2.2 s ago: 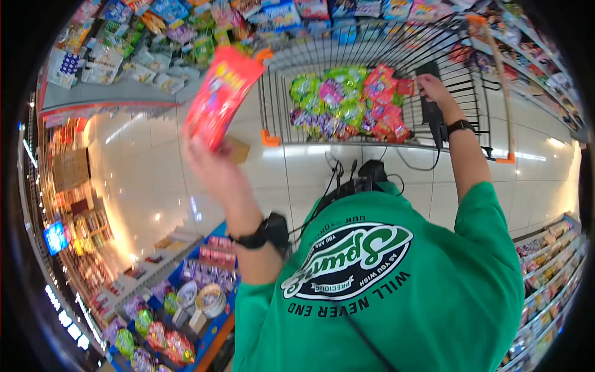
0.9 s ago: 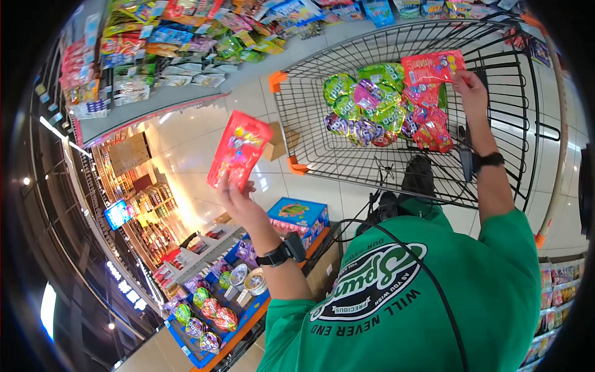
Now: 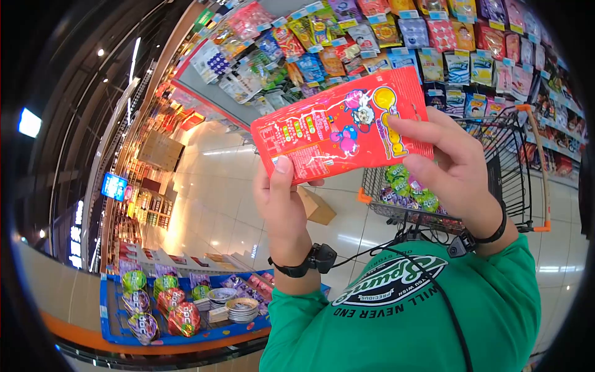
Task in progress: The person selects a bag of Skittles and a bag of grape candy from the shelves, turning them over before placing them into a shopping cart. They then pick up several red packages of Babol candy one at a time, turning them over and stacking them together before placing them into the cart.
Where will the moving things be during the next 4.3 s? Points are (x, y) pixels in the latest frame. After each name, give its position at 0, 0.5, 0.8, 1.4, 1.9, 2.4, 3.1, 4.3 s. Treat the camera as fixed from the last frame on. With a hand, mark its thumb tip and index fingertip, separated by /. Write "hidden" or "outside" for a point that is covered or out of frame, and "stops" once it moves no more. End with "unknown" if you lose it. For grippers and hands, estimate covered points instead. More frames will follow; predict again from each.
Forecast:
stack of red Babol candy packets: (337, 121) (284, 120) (275, 60) (324, 172) (373, 200) (387, 199) (376, 190) (275, 194)
red Babol candy packet: (342, 127) (306, 165) (310, 133) (325, 174) (374, 202) (387, 200) (373, 190) hidden
red Babol candy packet: hidden hidden hidden hidden hidden (458, 213) (469, 182) (300, 207)
left hand: (282, 155)/(292, 140) (244, 210)/(242, 173) (219, 211)/(205, 143) (304, 189)/(299, 177) (362, 203)/(357, 201) (383, 198)/(374, 195) (358, 194)/(357, 192) (277, 221)/(275, 210)
right hand: (409, 158)/(393, 123) (401, 184)/(380, 160) (432, 148)/(416, 133) (486, 145)/(484, 147) (465, 216)/(465, 220) (459, 216)/(466, 214) (468, 184)/(470, 187) (325, 205)/(324, 191)

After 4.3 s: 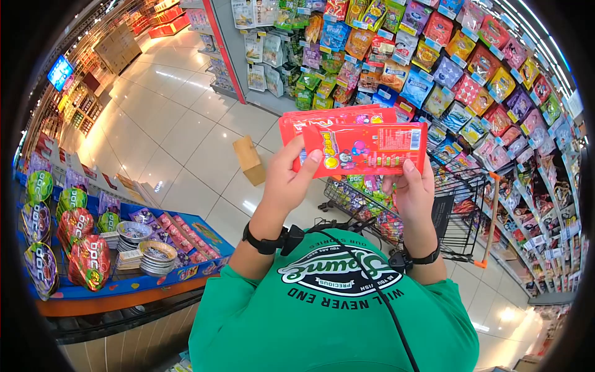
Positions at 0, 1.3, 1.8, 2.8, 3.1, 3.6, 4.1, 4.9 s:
stack of red Babol candy packets: (337, 119) (332, 112) (315, 116) (341, 115) (352, 117) (401, 126) (401, 144) (388, 166)
red Babol candy packet: (364, 150) (369, 143) (343, 154) (342, 148) (353, 146) (404, 144) (398, 146) (386, 168)
left hand: (320, 153)/(319, 138) (333, 163)/(327, 135) (302, 144)/(309, 126) (280, 146)/(291, 123) (307, 151)/(303, 126) (387, 136)/(371, 112) (404, 136)/(384, 127) (387, 160)/(377, 157)
right hand: (403, 161)/(397, 147) (343, 175)/(337, 165) (404, 143)/(402, 149) (386, 177)/(397, 191) (393, 170)/(401, 184) (428, 166)/(426, 174) (408, 215)/(409, 216) (399, 227)/(400, 231)

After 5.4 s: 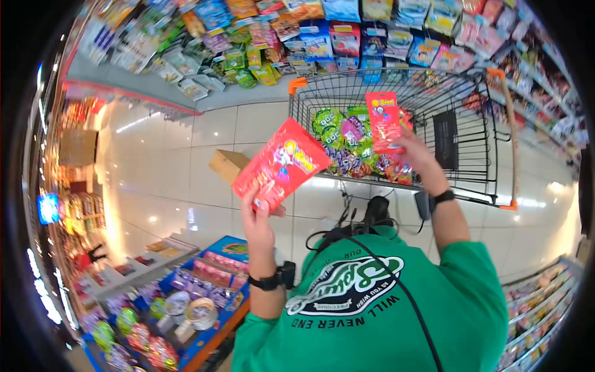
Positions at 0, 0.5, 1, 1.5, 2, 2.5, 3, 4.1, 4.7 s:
stack of red Babol candy packets: (280, 164) (179, 255) (164, 306) (167, 310) (214, 239) (344, 111) (372, 130) (310, 158) (211, 231)
red Babol candy packet: (282, 166) (185, 258) hidden hidden hidden hidden hidden hidden hidden
red Babol candy packet: (384, 122) (195, 307) (186, 352) (185, 364) (221, 309) (363, 129) (387, 136) (315, 163) (221, 297)
red Babol candy packet: hidden hidden hidden hidden hidden (421, 157) (398, 168) (391, 103) (224, 247)
left hand: (262, 201)/(253, 183) (203, 290)/(188, 264) (182, 324)/(169, 303) (184, 334)/(171, 303) (221, 290)/(209, 261) (322, 147)/(292, 121) (373, 147)/(364, 142) (294, 186)/(289, 169) (226, 277)/(215, 247)
right hand: (395, 140)/(393, 133) (226, 290)/(220, 270) (235, 336)/(232, 320) (238, 356)/(241, 340) (287, 276)/(312, 266) (454, 99)/(449, 105) (409, 156)/(410, 156) (416, 123)/(410, 112) (254, 304)/(242, 301)

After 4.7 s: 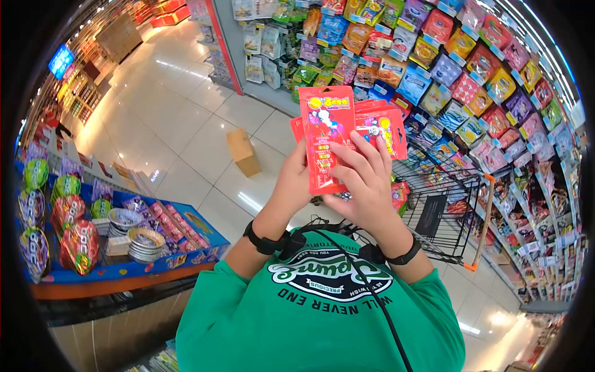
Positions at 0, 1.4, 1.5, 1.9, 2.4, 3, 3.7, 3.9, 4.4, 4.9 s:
stack of red Babol candy packets: (364, 112) (326, 98) (329, 98) (366, 114) (409, 135) (396, 145) (370, 166) (364, 170) (372, 157) (375, 126)
red Babol candy packet: (329, 139) (345, 144) (346, 142) (360, 150) (384, 157) (368, 173) (340, 203) (333, 207) (340, 192) (365, 152)
red Babol candy packet: hidden hidden hidden hidden (387, 218) (387, 218) (380, 216) (376, 222) (389, 217) (446, 149)
left hand: (327, 154)/(328, 133) (292, 160)/(293, 125) (296, 156)/(297, 125) (335, 148)/(325, 115) (403, 138)/(386, 116) (401, 160)/(389, 147) (378, 168)/(360, 162) (373, 173)/(355, 166) (375, 163)/(361, 156) (366, 139)/(358, 130)
right hand: (331, 190)/(338, 172) (379, 159)/(388, 144) (379, 160)/(389, 145) (402, 159)/(417, 132) (427, 162)/(431, 154) (414, 165)/(411, 158) (383, 219)/(386, 213) (381, 221)/(380, 218) (388, 219)/(387, 216) (438, 159)/(440, 151)

